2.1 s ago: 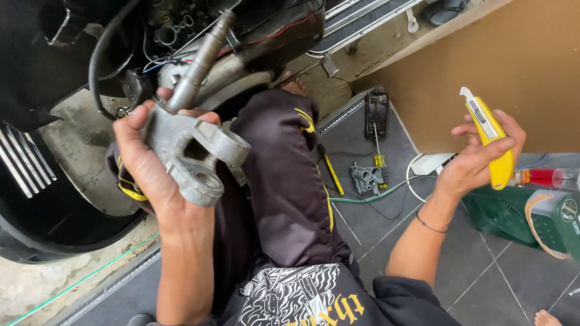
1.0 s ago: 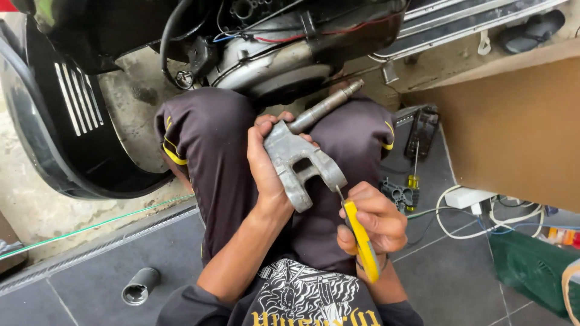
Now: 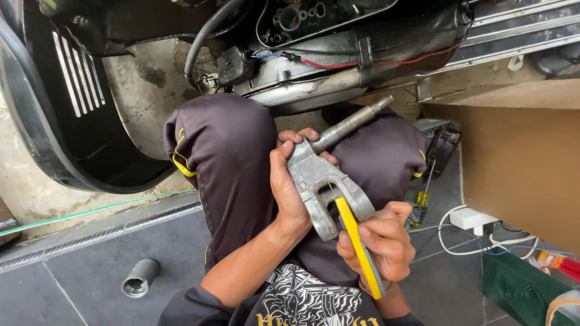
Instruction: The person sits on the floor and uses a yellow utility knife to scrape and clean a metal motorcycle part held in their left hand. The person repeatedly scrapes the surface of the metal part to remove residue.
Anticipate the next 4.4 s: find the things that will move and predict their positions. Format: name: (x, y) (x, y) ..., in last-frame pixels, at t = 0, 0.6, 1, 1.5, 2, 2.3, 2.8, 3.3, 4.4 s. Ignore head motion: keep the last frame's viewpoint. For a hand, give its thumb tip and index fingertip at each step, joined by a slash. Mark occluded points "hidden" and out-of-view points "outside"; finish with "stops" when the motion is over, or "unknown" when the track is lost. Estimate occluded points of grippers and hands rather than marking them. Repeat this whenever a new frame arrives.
yellow utility knife: (358, 245) (362, 249) (364, 251) (367, 247) (368, 247) (363, 245) (367, 246) stops
right hand: (340, 236)/(361, 237) (347, 241)/(364, 238) (347, 239)/(364, 238) (349, 231)/(360, 229) (349, 231)/(361, 229) (343, 231)/(359, 230) (349, 231)/(362, 229) stops

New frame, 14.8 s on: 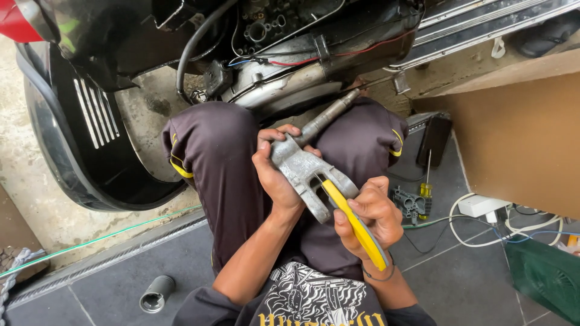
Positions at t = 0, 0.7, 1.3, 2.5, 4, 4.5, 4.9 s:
metal forked motorcycle part with axle shaft: (296, 161) (270, 120) (283, 130) (269, 136) (281, 144) (255, 122) (259, 121)
yellow utility knife: (355, 223) (337, 187) (337, 187) (327, 187) (325, 196) (310, 183) (320, 175)
left hand: (265, 142)/(278, 141) (216, 79)/(242, 77) (251, 102)/(257, 84) (225, 112)/(251, 109) (240, 119)/(279, 117) (203, 94)/(251, 93) (215, 96)/(259, 91)
right hand: (337, 211)/(347, 209) (319, 176)/(330, 171) (321, 176)/(333, 173) (311, 177)/(322, 174) (318, 187)/(320, 176) (283, 174)/(301, 159) (299, 164)/(310, 155)

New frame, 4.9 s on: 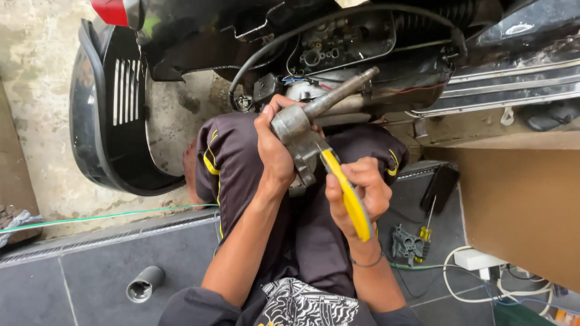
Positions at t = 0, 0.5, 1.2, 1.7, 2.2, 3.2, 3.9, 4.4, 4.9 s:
right hand: (330, 178)/(340, 173) (322, 175)/(333, 169) (327, 173)/(338, 171) (324, 173)/(337, 168) (320, 202)/(331, 173) (332, 195)/(341, 191) stops

